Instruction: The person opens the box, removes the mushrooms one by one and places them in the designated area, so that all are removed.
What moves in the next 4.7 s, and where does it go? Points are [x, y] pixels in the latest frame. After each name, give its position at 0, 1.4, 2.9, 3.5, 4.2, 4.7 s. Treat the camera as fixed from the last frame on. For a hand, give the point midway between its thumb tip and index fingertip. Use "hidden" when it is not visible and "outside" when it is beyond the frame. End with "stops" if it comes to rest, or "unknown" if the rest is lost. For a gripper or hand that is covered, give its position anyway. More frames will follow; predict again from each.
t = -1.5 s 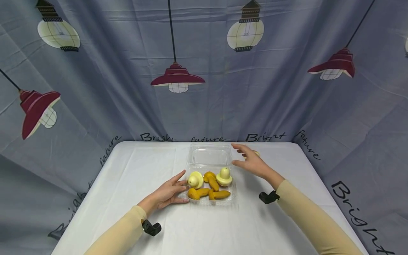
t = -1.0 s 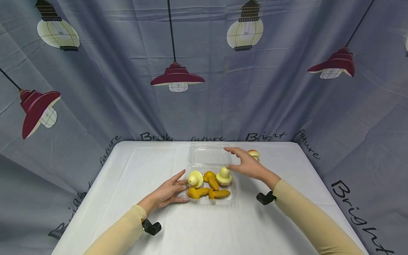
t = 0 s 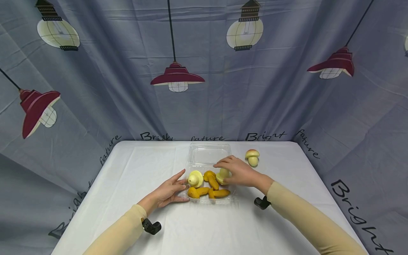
cream mushroom with red-tinted cap: [222, 176] [222, 181] [216, 174] [217, 174] [225, 161] [233, 155]
right hand: [222, 174] [224, 182] [218, 173] [219, 173] [227, 160] [236, 152]

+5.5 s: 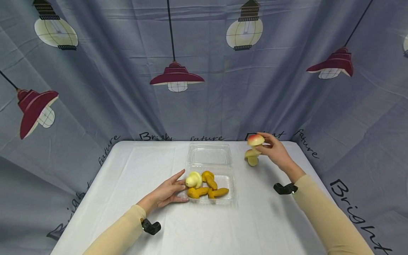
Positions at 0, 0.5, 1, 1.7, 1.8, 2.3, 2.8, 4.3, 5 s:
cream mushroom with red-tinted cap: [256, 142] [265, 141] [270, 142] [274, 147] [274, 148] [273, 152] [272, 155] stops
right hand: [261, 140] [271, 139] [276, 140] [279, 144] [279, 145] [278, 149] [277, 152] stops

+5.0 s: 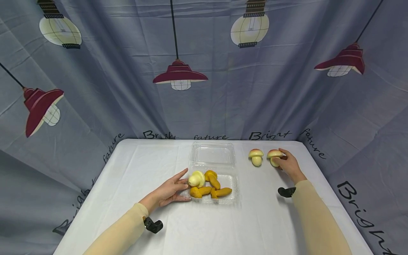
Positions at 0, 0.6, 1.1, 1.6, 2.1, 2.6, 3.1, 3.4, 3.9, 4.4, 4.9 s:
right hand: [282, 153] [283, 154] [284, 154] [284, 155] [289, 155] [293, 148] [284, 141] [272, 140] [250, 145] [230, 157] [216, 165]

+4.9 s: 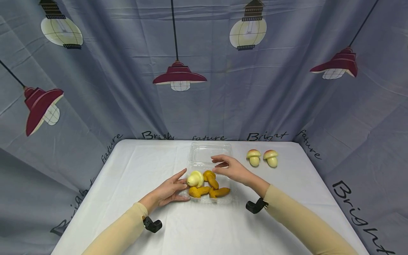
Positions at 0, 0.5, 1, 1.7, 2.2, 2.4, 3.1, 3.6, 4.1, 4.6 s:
right hand: [215, 164] [208, 168] [203, 172] [198, 177] [198, 178] [200, 178] [198, 173] [199, 178] stops

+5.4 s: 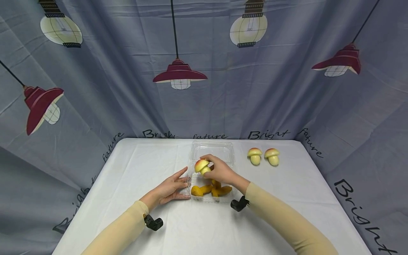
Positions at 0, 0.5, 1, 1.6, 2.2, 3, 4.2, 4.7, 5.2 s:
cream mushroom with red-tinted cap: [203, 167] [208, 163] [216, 157] [229, 153] [244, 149] [268, 145] [289, 151] [294, 153] [294, 153]
right hand: [205, 168] [210, 162] [219, 157] [233, 152] [248, 148] [273, 144] [295, 150] [300, 152] [301, 153]

